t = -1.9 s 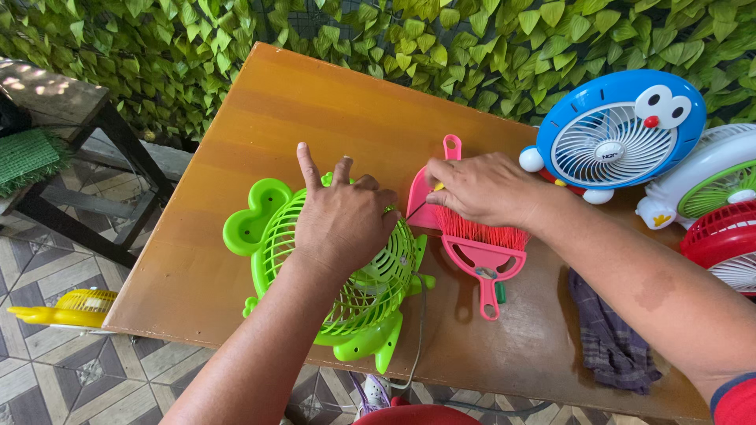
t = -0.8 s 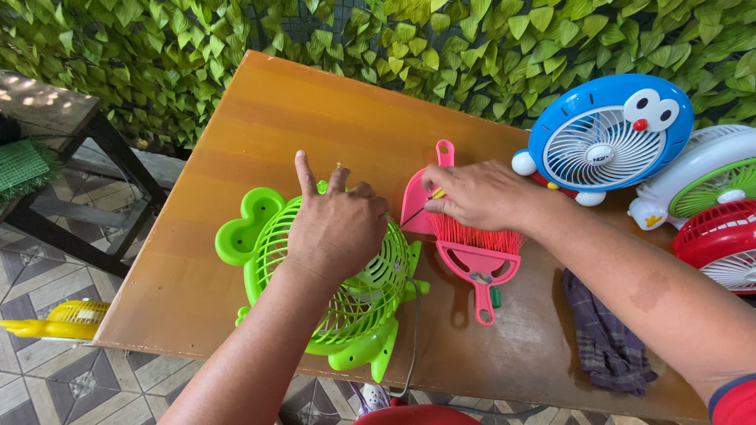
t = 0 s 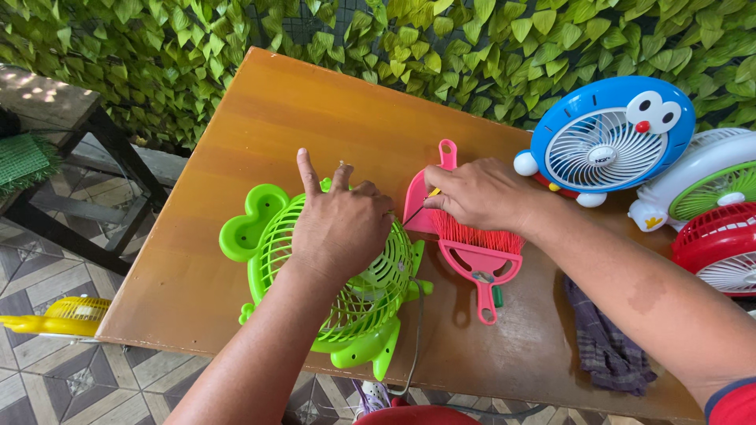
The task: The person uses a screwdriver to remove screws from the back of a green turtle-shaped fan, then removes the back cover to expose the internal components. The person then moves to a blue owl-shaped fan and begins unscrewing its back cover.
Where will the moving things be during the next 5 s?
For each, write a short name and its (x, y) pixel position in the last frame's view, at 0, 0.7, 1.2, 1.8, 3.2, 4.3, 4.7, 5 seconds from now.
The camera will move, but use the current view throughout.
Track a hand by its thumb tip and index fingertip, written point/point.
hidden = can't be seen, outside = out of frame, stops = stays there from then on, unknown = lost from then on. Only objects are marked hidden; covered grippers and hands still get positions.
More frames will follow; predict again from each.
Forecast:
yellow and black screwdriver: (432, 194) (488, 195) (482, 233) (450, 235) (452, 231) (456, 229) stops
left hand: (389, 217)/(385, 211) (407, 237)/(391, 206) (411, 239)/(394, 203) (410, 240)/(393, 208) (407, 236)/(410, 175) (401, 234)/(393, 216) stops
right hand: (428, 202)/(442, 186) (480, 194)/(481, 193) (479, 232)/(480, 227) (464, 232)/(430, 215) (453, 239)/(459, 217) (451, 245)/(452, 215) (456, 241)/(469, 218) (459, 244)/(471, 221)

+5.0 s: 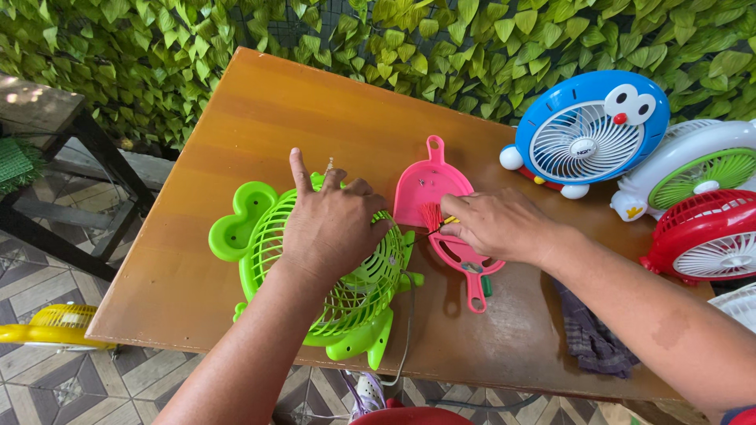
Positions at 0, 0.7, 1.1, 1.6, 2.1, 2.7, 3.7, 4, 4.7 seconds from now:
green plastic animal-shaped fan: (320, 266) (323, 266) (321, 266) (324, 264) (325, 262) (330, 259) (345, 258) (344, 259) (320, 251)
yellow and black screwdriver: (446, 221) (450, 217) (450, 223) (451, 217) (451, 221) (505, 229) (531, 217) (541, 222) (541, 222)
left hand: (389, 226)/(382, 207) (390, 226)/(383, 207) (389, 226)/(383, 208) (392, 226)/(386, 207) (393, 222)/(383, 202) (387, 220)/(373, 201) (380, 206)/(362, 183) (377, 211)/(357, 181) (367, 211)/(344, 179)
right hand: (446, 235)/(457, 213) (447, 231)/(465, 215) (440, 236)/(453, 218) (441, 229)/(458, 213) (442, 234)/(456, 210) (507, 228)/(502, 229) (537, 215)/(544, 215) (471, 216)/(471, 209) (438, 265)/(438, 258)

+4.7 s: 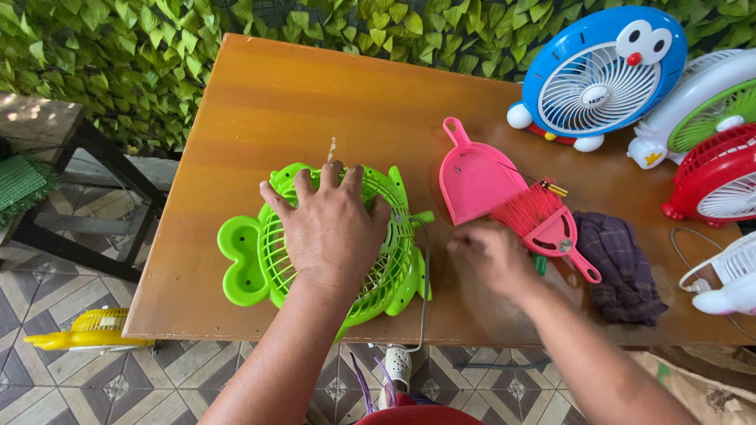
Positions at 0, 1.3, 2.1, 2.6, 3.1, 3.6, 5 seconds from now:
left hand: (377, 201)/(350, 171) (376, 203)/(349, 169) (376, 199)/(341, 168) (365, 193)/(335, 165) (367, 196)/(336, 166) (364, 195)/(334, 166) (351, 191)/(325, 167)
right hand: (453, 244)/(453, 237) (482, 188)/(481, 178) (462, 177)/(459, 172) (441, 274)/(442, 266) (422, 294)/(421, 285) (434, 286)/(434, 275) (475, 173)/(467, 166)

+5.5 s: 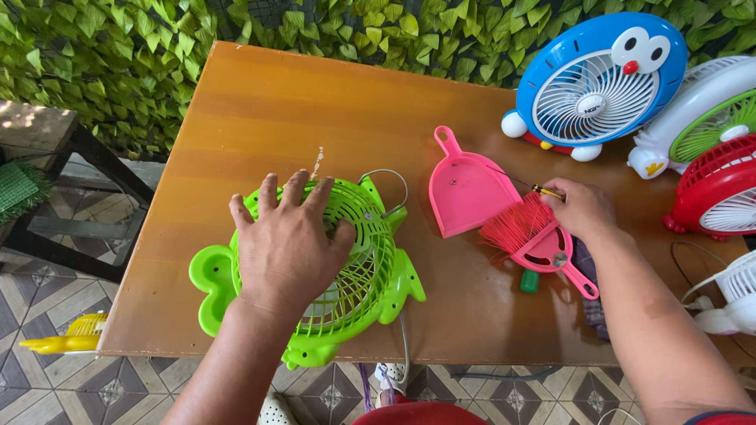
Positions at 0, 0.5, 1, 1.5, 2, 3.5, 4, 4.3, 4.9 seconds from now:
yellow and black screwdriver: (543, 190) (476, 255) (451, 264) (422, 275) (439, 267) (439, 267) (437, 262) (440, 264) (423, 273)
left hand: (344, 225)/(323, 172) (368, 231)/(341, 177) (367, 233)/(338, 176) (368, 236)/(339, 179) (371, 234)/(342, 178) (363, 229)/(356, 194) stops
right hand: (545, 197)/(549, 184) (491, 256)/(486, 248) (469, 262)/(466, 255) (440, 277)/(439, 260) (445, 272)/(456, 252) (447, 273)/(456, 253) (447, 269)/(454, 244) (449, 271)/(452, 241) (459, 273)/(459, 266)

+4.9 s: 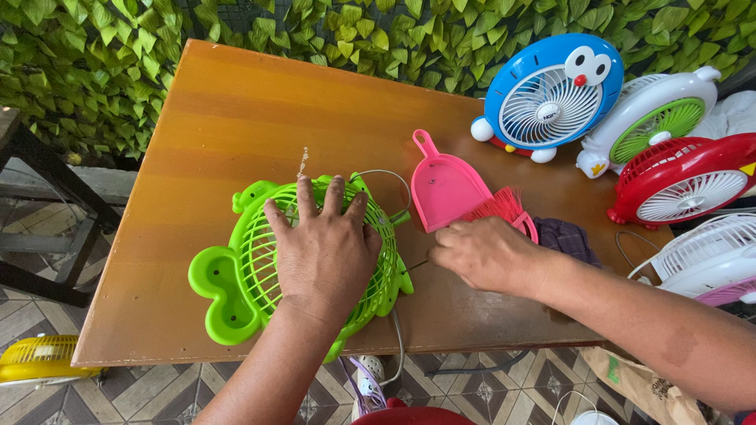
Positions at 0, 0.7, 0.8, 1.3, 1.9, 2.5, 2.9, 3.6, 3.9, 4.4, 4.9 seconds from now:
yellow and black screwdriver: (428, 261) (433, 259) (436, 258) (433, 287) (429, 288) (423, 284) (427, 285) (438, 283) stops
left hand: (369, 228)/(357, 189) (368, 226)/(356, 189) (368, 229)/(356, 188) (367, 226)/(355, 177) (385, 237)/(361, 188) (385, 238)/(360, 188) (386, 238)/(362, 189) (385, 240)/(361, 191) (383, 240)/(360, 191) (385, 241)/(361, 192) (379, 254)/(356, 188)
right hand: (452, 263)/(451, 256) (444, 263)/(443, 262) (449, 264)/(454, 260) (447, 293)/(443, 290) (444, 293)/(442, 288) (442, 293)/(414, 276) (434, 293)/(407, 263) (441, 296)/(456, 275) (434, 294)/(457, 275) (437, 292)/(459, 274) (435, 287)/(459, 273)

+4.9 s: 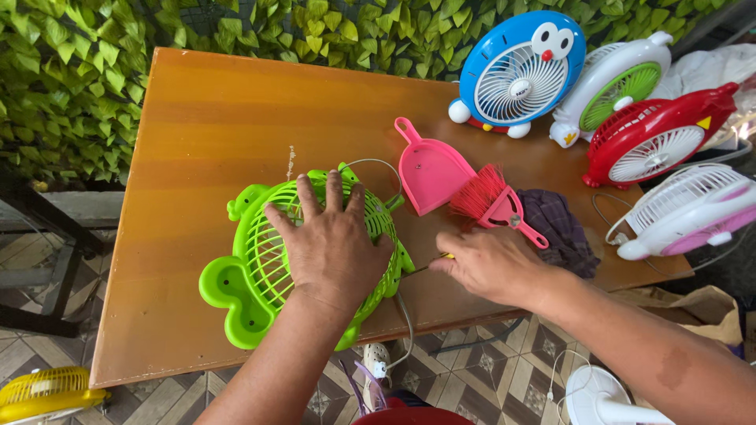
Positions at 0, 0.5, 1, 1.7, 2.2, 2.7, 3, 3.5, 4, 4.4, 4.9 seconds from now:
green plastic animal-shaped fan: (314, 254) (316, 251) (333, 254) (320, 246) (298, 245) (318, 255) (327, 245) (323, 238) (318, 242) stops
yellow and black screwdriver: (444, 259) (440, 252) (483, 256) (453, 249) (446, 234) (428, 233) stops
left hand: (383, 241)/(353, 180) (385, 235)/(357, 178) (394, 241)/(368, 177) (391, 238)/(363, 176) (354, 229)/(358, 186) (343, 211)/(302, 176) (357, 197)/(314, 160) (373, 198)/(338, 165) (369, 201)/(333, 170) stops
right hand: (437, 267)/(458, 251) (441, 260)/(451, 241) (447, 265)/(457, 239) (434, 259)/(454, 254) (452, 236)/(462, 235) (438, 195)/(441, 186) (424, 170)/(423, 163) (429, 220)/(425, 216) (402, 271)/(398, 267) (397, 276)/(392, 272) (404, 283)/(401, 270)

